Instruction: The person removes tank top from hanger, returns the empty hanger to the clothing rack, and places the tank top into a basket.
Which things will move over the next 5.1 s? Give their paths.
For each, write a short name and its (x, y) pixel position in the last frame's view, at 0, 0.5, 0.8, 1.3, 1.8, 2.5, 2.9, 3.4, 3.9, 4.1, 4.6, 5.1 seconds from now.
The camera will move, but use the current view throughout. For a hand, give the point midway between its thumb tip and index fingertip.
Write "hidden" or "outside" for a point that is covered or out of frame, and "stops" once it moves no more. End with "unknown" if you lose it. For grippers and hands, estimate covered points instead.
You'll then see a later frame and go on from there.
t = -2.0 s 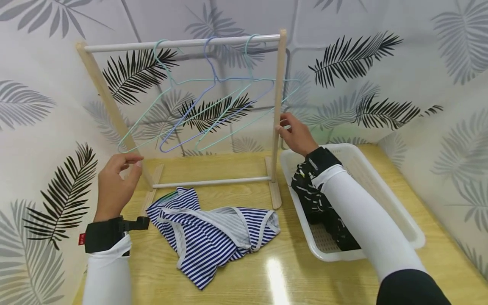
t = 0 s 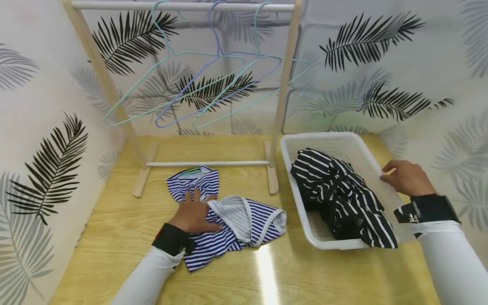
blue and white striped tank top: (223, 219) (230, 212) (228, 211) (232, 210) (233, 212) (278, 174) (339, 161) (372, 162) (347, 188) (343, 194) (339, 195) (336, 196)
left hand: (222, 206) (228, 203) (231, 199) (239, 205) (239, 209) (275, 161) (325, 144) (360, 146) (342, 166) (337, 178) (330, 185) (324, 187)

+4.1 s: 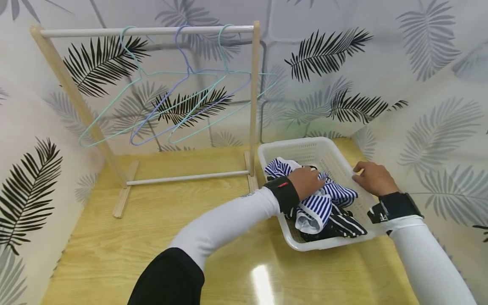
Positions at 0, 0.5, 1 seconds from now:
left hand: (311, 180) (305, 187) (299, 190)

